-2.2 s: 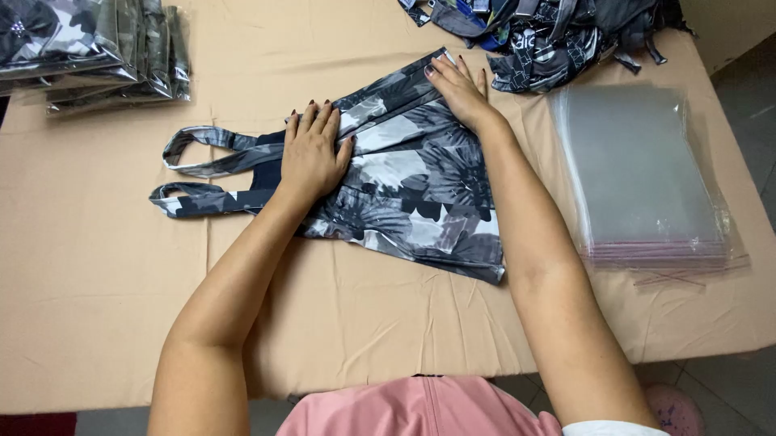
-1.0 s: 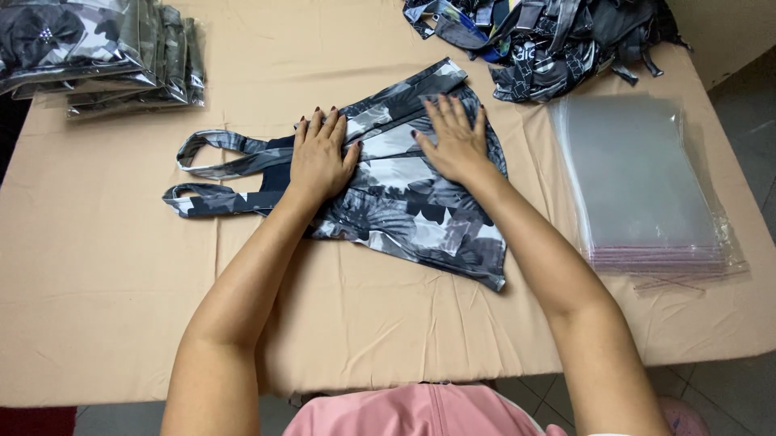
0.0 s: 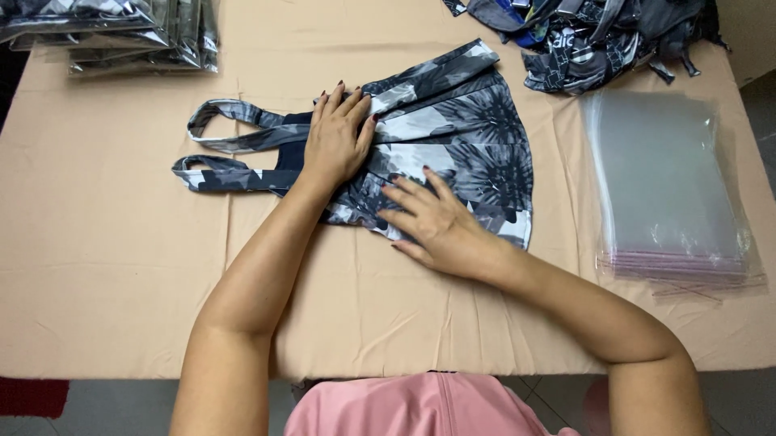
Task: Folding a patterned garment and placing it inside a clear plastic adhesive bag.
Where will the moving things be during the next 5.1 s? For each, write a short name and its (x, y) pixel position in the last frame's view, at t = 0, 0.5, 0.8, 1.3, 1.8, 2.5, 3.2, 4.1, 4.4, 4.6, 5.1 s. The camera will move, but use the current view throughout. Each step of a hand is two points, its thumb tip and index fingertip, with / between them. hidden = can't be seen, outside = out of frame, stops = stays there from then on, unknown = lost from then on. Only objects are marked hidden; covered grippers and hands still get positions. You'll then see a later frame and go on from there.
left hand: (375, 119)/(370, 100) (378, 120)/(373, 101) (367, 116)/(375, 97) (195, 144)/(206, 126) (182, 105)/(186, 105) (421, 124)/(428, 94) (318, 123)/(320, 97) (329, 129)/(324, 103) (331, 132)/(326, 104) (330, 132)/(328, 105) (339, 138)/(346, 114)
right hand: (395, 243)/(384, 215) (399, 197)/(397, 174) (409, 186)/(404, 159) (475, 120)/(471, 105) (473, 126)/(470, 112) (465, 131)/(464, 116) (473, 113)/(468, 100) (415, 150)/(408, 130) (416, 154)/(414, 130) (410, 159)/(424, 119) (417, 136)/(435, 139)

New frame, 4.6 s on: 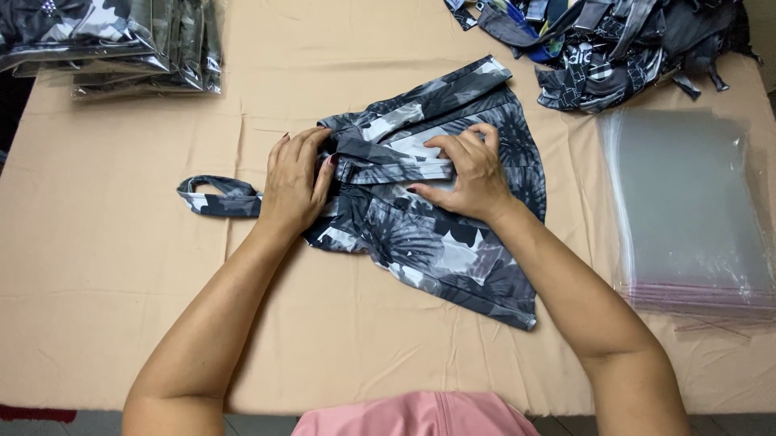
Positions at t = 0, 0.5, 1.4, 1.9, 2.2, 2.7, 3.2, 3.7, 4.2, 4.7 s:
left hand: (332, 159)/(330, 132) (341, 165)/(348, 141) (351, 179)/(358, 154) stops
right hand: (413, 186)/(428, 146) (422, 162)/(440, 165) (412, 178)/(420, 178) (421, 174)/(429, 167) (424, 169)/(434, 157) (426, 166)/(420, 154) (430, 166)/(429, 153) (426, 161)/(427, 147) (411, 170)/(419, 173) (404, 185)/(402, 166)

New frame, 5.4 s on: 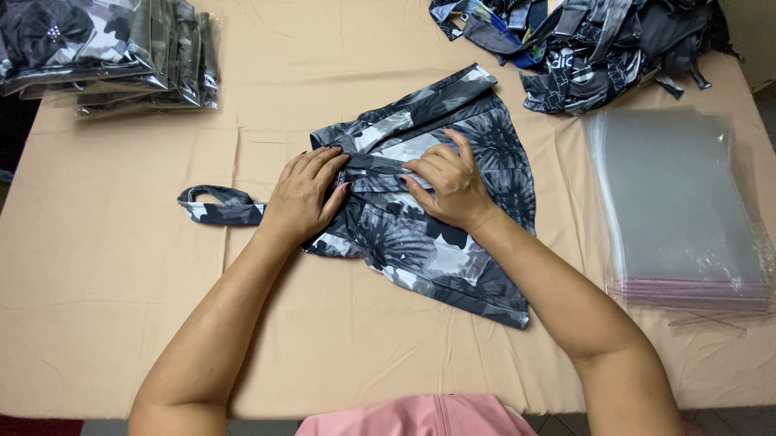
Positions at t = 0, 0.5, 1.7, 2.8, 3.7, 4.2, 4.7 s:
left hand: (348, 187)/(347, 157) (343, 181)/(346, 152) (208, 216)/(208, 224) (410, 161)/(411, 158) (332, 212)/(326, 171) (339, 226)/(329, 177) (341, 227)/(345, 198)
right hand: (403, 177)/(405, 167) (405, 177)/(405, 165) (416, 167)/(417, 158) (420, 177)/(416, 162) (425, 187)/(417, 159) (431, 201)/(422, 172) (426, 202)/(418, 169)

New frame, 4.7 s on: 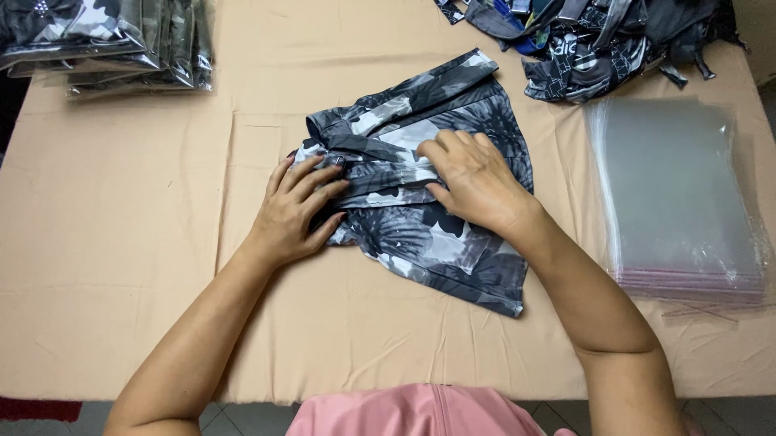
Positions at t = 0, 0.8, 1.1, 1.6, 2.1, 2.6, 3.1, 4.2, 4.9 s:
grey floral dress with straps: (417, 183) (418, 180) (419, 181) (416, 185) (419, 189) (421, 186) (418, 165) (423, 157) (422, 154)
left hand: (345, 215)/(349, 185) (344, 215)/(346, 195) (343, 215)/(347, 193) (315, 195)/(330, 174) (351, 249)/(342, 220) (346, 244)/(337, 231) (351, 248)/(346, 228) (322, 200)/(312, 204) (321, 199)/(310, 205)
right hand: (432, 190)/(425, 157) (366, 227)/(366, 169) (369, 230)/(375, 172) (369, 233)/(373, 174) (374, 233)/(376, 172) (388, 284)/(404, 247) (472, 233)/(463, 215) (505, 163)/(504, 160) (381, 204)/(372, 154)

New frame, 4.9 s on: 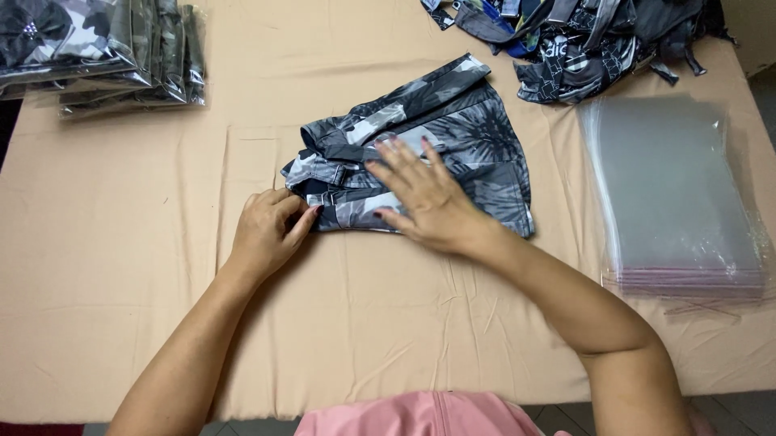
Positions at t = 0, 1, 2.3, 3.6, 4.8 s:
left hand: (316, 210)/(305, 216) (333, 233)/(344, 199) (354, 250)/(363, 208) (340, 130)/(335, 109) (357, 159)/(355, 153)
right hand: (375, 214)/(365, 164) (403, 188)/(403, 139) (417, 175)/(417, 137) (421, 170)/(427, 133) (421, 167)/(424, 130)

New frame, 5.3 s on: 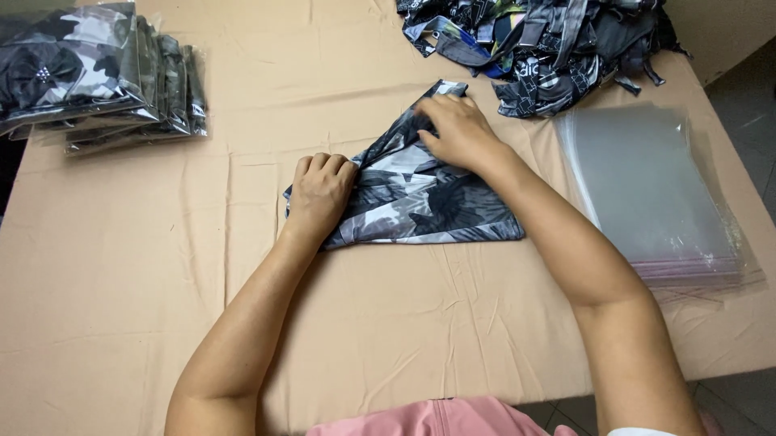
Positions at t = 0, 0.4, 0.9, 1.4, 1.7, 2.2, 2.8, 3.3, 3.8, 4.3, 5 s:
grey floral dress with straps: (409, 182) (407, 187) (408, 192) stops
left hand: (352, 175)/(348, 174) (344, 171)/(348, 176) (350, 173)/(348, 167) (350, 180)/(350, 173) (349, 181)/(350, 177) (349, 182)/(348, 177) (410, 174)/(402, 150) (414, 201)/(401, 166) stops
right hand: (419, 136)/(416, 115) (438, 120)/(416, 118) (487, 146)/(481, 139) (488, 203)/(486, 196) (404, 190)/(398, 152) (438, 187)/(443, 153) (439, 189)/(445, 154) (437, 188)/(444, 154) (438, 188)/(446, 153) (440, 188)/(446, 154) (445, 183)/(449, 150)

